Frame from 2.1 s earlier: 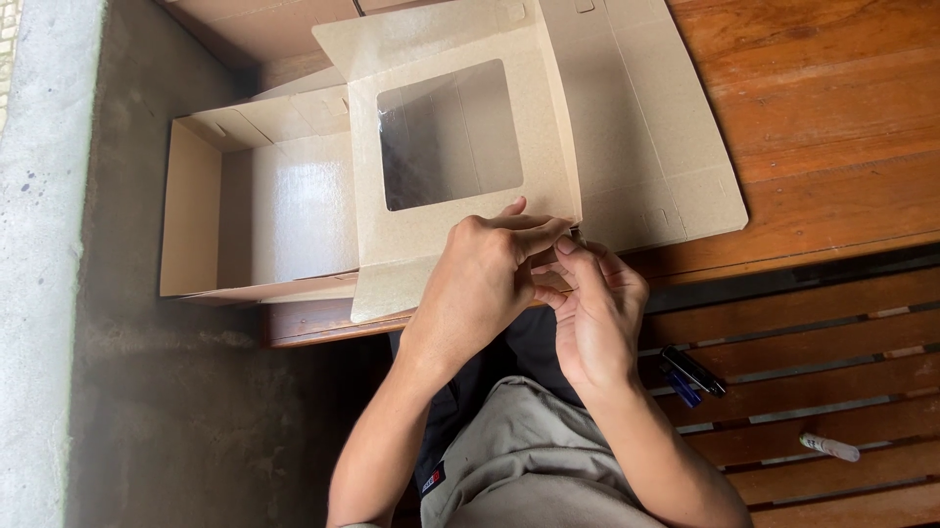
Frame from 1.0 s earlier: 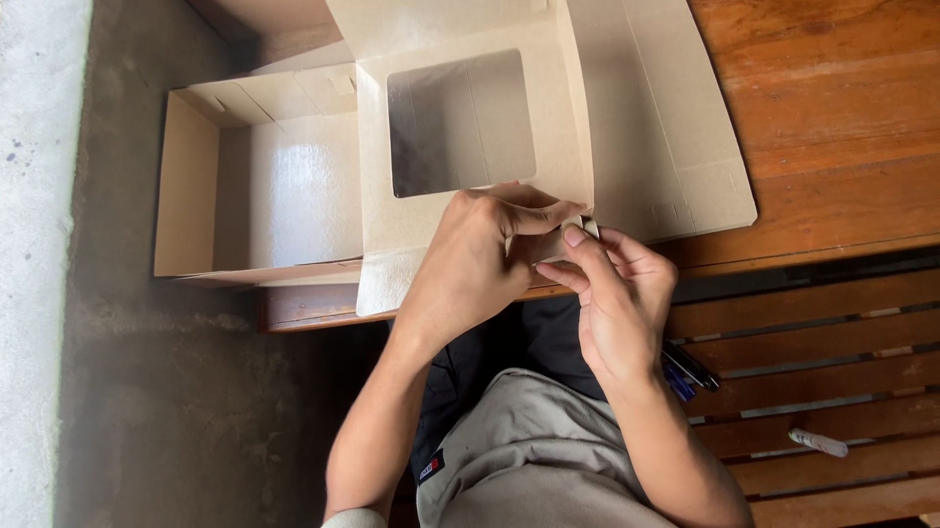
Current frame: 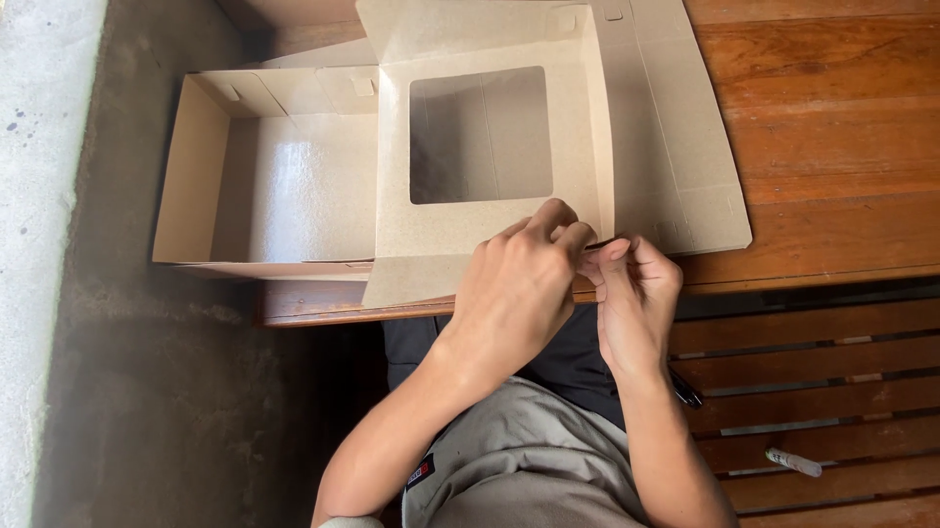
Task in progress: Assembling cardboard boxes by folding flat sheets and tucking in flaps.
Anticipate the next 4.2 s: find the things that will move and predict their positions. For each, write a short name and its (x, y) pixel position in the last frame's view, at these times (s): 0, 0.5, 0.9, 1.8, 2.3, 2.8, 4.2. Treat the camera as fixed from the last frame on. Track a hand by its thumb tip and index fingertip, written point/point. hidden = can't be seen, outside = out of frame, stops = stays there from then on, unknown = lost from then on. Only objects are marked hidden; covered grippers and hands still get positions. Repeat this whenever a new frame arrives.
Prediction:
brown cardboard box with window lid: (389, 158) (394, 153) (394, 157) (390, 165) (382, 168) (391, 170) (409, 227)
left hand: (552, 265)/(572, 255) (573, 267)/(601, 241) (578, 258)/(583, 269) (561, 301)/(601, 264) (577, 258)/(579, 251) (522, 276)/(500, 237) (379, 389)/(371, 405)
right hand: (608, 239)/(591, 262) (613, 249)/(626, 240) (614, 263)/(612, 265) (611, 247)/(611, 255) (616, 230)/(624, 234) (607, 236)/(604, 240) (614, 178)/(688, 130)

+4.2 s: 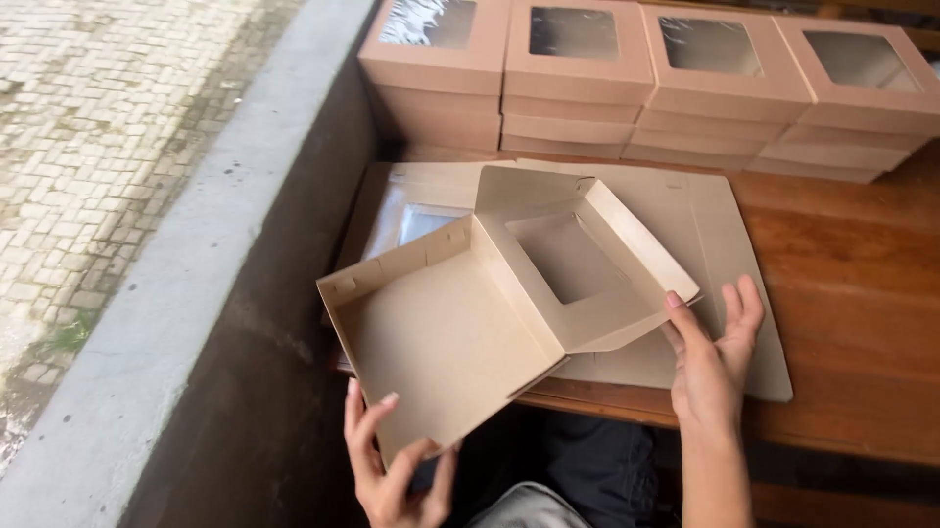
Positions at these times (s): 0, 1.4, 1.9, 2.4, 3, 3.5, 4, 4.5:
brown cardboard box with window lid: (499, 301) (576, 233) (578, 207) (621, 185) (574, 138) (559, 198) (551, 234) (546, 242)
left hand: (449, 436)/(438, 450) (652, 386)/(662, 374) (500, 131)/(484, 17) (534, 51)/(548, 4) (488, 27)/outside (460, 97)/(465, 24) (444, 200)/(445, 143) (422, 279)/(449, 254)
right hand: (675, 298)/(740, 272) (730, 114)/(749, 119) (729, 71)/(724, 90) (747, 46)/(767, 67) (734, 43)/(725, 86) (716, 170)/(733, 189) (696, 193)/(714, 204) (663, 267)/(681, 261)

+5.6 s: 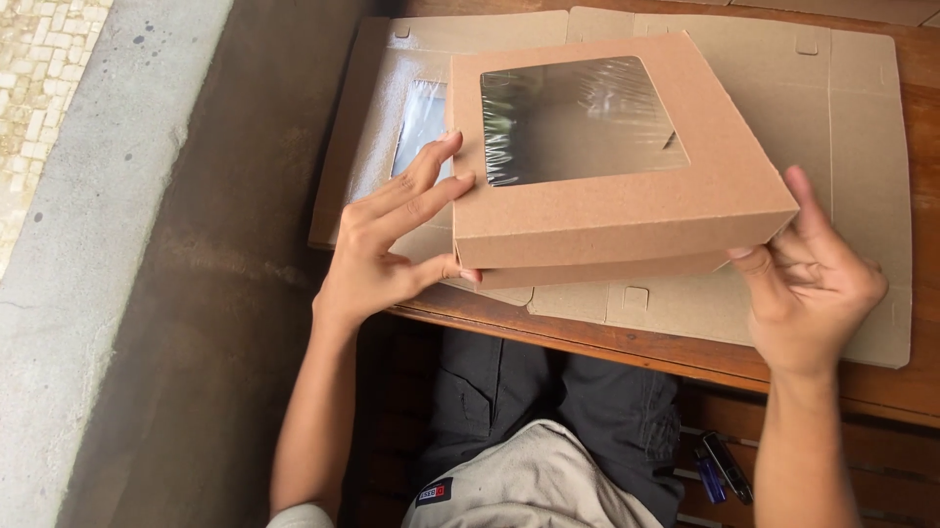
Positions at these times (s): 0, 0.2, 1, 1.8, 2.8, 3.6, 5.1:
brown cardboard box with window lid: (602, 161) (593, 150) (605, 140) (609, 135) (614, 141) outside outside
left hand: (483, 276)/(466, 179) (485, 264)/(470, 183) (579, 169)/(544, 89) (551, 167)/(510, 101) (544, 173)/(506, 95) (685, 270)/(648, 129) (642, 287)/(630, 207)
right hand: (726, 240)/(765, 191) (692, 245)/(740, 203) (660, 197)/(708, 88) (621, 211)/(672, 124) (623, 221)/(692, 123) outside outside

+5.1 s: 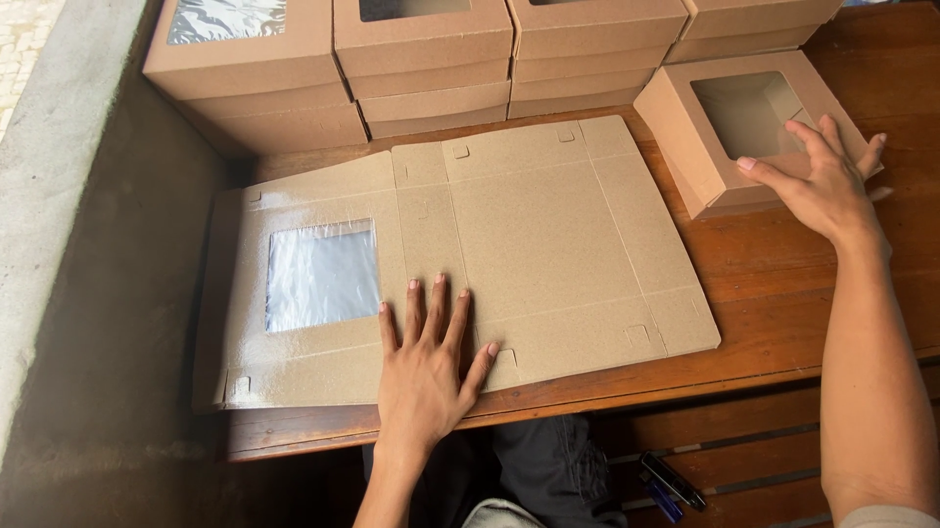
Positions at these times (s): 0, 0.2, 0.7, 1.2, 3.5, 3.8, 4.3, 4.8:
flat cardboard box sheet with window: (463, 264) (463, 264) (463, 264) (463, 264) (463, 264) (463, 264) (463, 264) (482, 257)
right hand: (745, 163)/(792, 123) (724, 145)/(767, 110) (676, 121)/(703, 90) (667, 123)/(706, 90) outside (635, 217)/(637, 140) (548, 361)/(536, 311) (561, 369)/(544, 320)

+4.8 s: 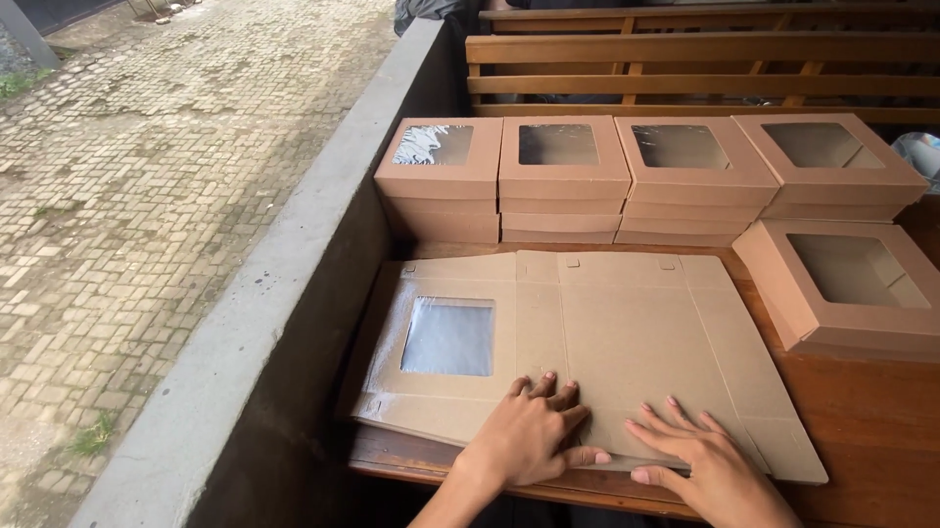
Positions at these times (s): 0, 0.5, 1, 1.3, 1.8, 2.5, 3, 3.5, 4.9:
flat cardboard box sheet with window: (573, 352) (570, 346) (583, 356) (584, 371) (542, 371) (545, 350) (495, 331) (470, 331) (495, 335)
left hand: (607, 462)/(578, 420) (592, 391)/(564, 403) (549, 494)/(527, 409) (365, 455)/(402, 418) (371, 449)/(394, 410) (398, 367)/(410, 375) (476, 464)/(454, 414) (437, 445)/(412, 418) (340, 401)/(293, 380)
right hand: (638, 473)/(625, 422) (655, 406)/(680, 378) (759, 409)/(754, 417) (783, 441)/(787, 442) (723, 474)/(718, 473) (702, 477)/(699, 478) (595, 441)/(584, 434) (569, 428)/(554, 430) (514, 424)/(508, 425)

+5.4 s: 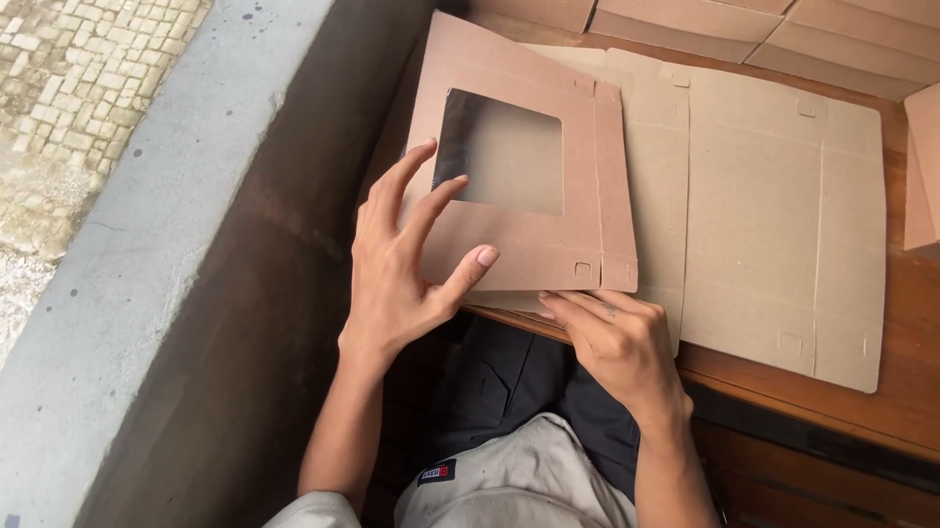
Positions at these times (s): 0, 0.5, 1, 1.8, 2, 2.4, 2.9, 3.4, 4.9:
flat cardboard box sheet with window: (536, 183) (526, 188) (527, 182) (451, 180) (442, 171) (439, 167) (444, 166) (460, 165) (485, 162)
left hand: (493, 248)/(466, 185) (451, 249)/(442, 204) (410, 274)/(421, 203) (315, 224)/(346, 209) (322, 223)/(357, 214) (322, 239)/(364, 243) (362, 260)/(325, 229) (546, 316)/(556, 294) (584, 302)/(550, 306)
right hand: (559, 299)/(544, 298) (566, 297)/(548, 299) (544, 290)/(533, 282) (514, 311)/(505, 294) (514, 295)/(502, 280) (522, 298)/(508, 283) (565, 309)/(553, 295) (592, 294)/(590, 274) (721, 377)/(713, 347)

